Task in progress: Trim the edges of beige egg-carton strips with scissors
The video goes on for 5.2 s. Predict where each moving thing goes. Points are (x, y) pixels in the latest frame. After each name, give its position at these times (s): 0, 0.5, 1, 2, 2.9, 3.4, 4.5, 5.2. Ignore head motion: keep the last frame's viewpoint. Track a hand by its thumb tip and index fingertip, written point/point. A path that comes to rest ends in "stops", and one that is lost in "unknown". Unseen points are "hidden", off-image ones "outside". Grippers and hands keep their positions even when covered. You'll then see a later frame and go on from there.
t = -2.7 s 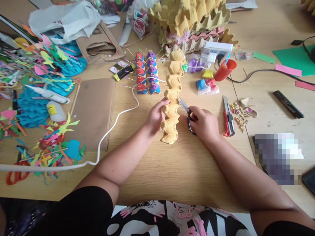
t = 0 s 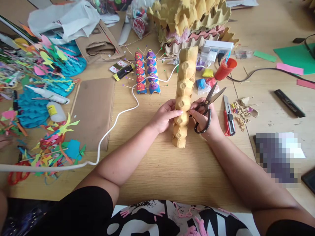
yellow-beige egg-carton strip: (184, 97) (185, 102) (180, 102) (181, 102) (171, 98) (173, 97) (172, 100) (171, 100)
black-handled scissors: (206, 106) (203, 108) (201, 108) (200, 110) (188, 115) (189, 114) (190, 118) (190, 118)
left hand: (184, 112)/(181, 105) (180, 101)/(187, 106) (181, 102)/(181, 101) (182, 103)/(182, 101) (166, 94)/(175, 96) (172, 99)/(173, 97) (174, 100)/(171, 98) (173, 99)/(169, 98)
right hand: (187, 110)/(196, 103) (184, 114)/(193, 106) (184, 115)/(191, 106) (182, 117)/(190, 110) (182, 117)/(185, 115) (181, 114)/(187, 117) (178, 117)/(184, 122) (177, 117)/(184, 121)

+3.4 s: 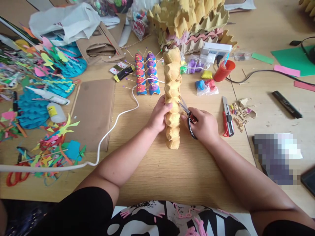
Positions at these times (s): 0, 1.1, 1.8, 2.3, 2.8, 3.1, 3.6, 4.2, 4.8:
yellow-beige egg-carton strip: (172, 98) (171, 101) (171, 101) (170, 102) (171, 102) (170, 101) (173, 104) (181, 115) (170, 109)
black-handled scissors: (188, 115) (190, 119) (189, 119) (189, 119) (189, 119) (187, 119) (196, 112) (208, 105) (205, 106)
left hand: (172, 101)/(173, 99) (174, 102)/(171, 99) (172, 100)/(169, 99) (170, 100)/(168, 99) (172, 100)/(170, 100) (171, 100)/(168, 99) (174, 102)/(173, 101) (173, 99)/(183, 99) (172, 96)/(174, 96)
right hand: (181, 115)/(186, 118) (177, 118)/(184, 123) (176, 118)/(183, 122) (176, 118)/(184, 121) (177, 118)/(184, 121) (178, 118)/(187, 123) (184, 109)/(189, 114) (191, 107)/(198, 102) (188, 110)/(195, 103)

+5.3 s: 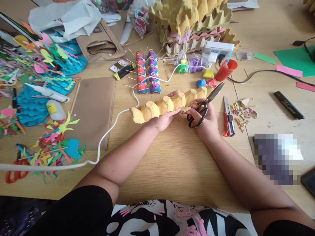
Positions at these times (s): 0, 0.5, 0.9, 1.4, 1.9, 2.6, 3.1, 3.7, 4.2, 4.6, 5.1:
yellow-beige egg-carton strip: (170, 105) (167, 101) (170, 99) (166, 95) (160, 95) stops
black-handled scissors: (204, 106) (202, 106) (201, 106) (188, 118) (188, 120) stops
left hand: (182, 109)/(180, 92) (180, 101)/(175, 85) (179, 99)/(175, 90) (170, 92)/(168, 96) (162, 94)/(160, 91) (161, 97)/(158, 86) (160, 96)/(158, 86) (162, 98)/(159, 86) (162, 98)/(156, 82) (162, 98)/(158, 84) (161, 96)/(161, 88)
right hand: (188, 109)/(196, 101) (185, 112)/(194, 101) (185, 110)/(193, 103) (177, 123)/(182, 123) (176, 123)/(184, 127) (176, 127)/(184, 127) (176, 126)/(186, 127) (174, 127)/(184, 128) (173, 127)/(185, 128) (174, 127)/(187, 128) (174, 126)/(183, 127)

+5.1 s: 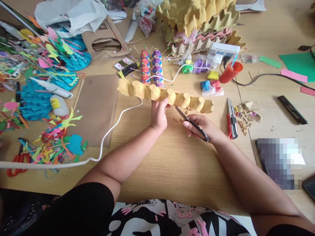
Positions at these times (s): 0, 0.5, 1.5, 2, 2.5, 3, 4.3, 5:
black-handled scissors: (191, 123) (192, 123) (190, 124) (190, 123) (189, 124) (189, 124) (196, 117) (193, 118)
left hand: (166, 96)/(165, 88) (166, 97)/(165, 85) (165, 94)/(165, 86) (166, 93)/(165, 95) (165, 92)/(165, 93) (165, 92)/(163, 92) (160, 90)/(162, 92) (164, 90)/(160, 93)
right hand: (178, 126)/(187, 128) (178, 125)/(188, 127) (177, 124)/(189, 128) (177, 124)/(186, 128) (176, 125)/(184, 127) (175, 124)/(185, 127) (188, 114)/(188, 120) (181, 118)/(188, 115)

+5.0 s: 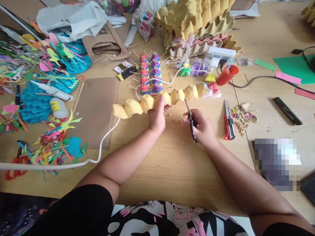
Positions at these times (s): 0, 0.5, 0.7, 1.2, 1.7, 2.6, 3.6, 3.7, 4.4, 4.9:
yellow-beige egg-carton strip: (160, 100) (162, 100) (165, 99) (176, 106) (190, 105) (180, 112) (181, 111) (181, 111) (179, 114) (179, 115)
black-handled scissors: (190, 119) (187, 115) (189, 114) (194, 111) (199, 109) (192, 113) (194, 112) (193, 111) (193, 113) (192, 114)
left hand: (162, 92)/(159, 95) (159, 93)/(158, 93) (169, 96)/(163, 92) (189, 115)/(175, 92) (184, 110)/(183, 97) (173, 95)/(181, 98) stops
right hand: (179, 120)/(186, 116) (184, 123)/(185, 114) (185, 120)/(188, 111) (188, 116)/(191, 108) (190, 114)/(194, 105) (190, 119)/(190, 110) (191, 116)/(192, 110) (191, 117)/(192, 110) (185, 117)/(190, 113) (187, 116)/(190, 111)

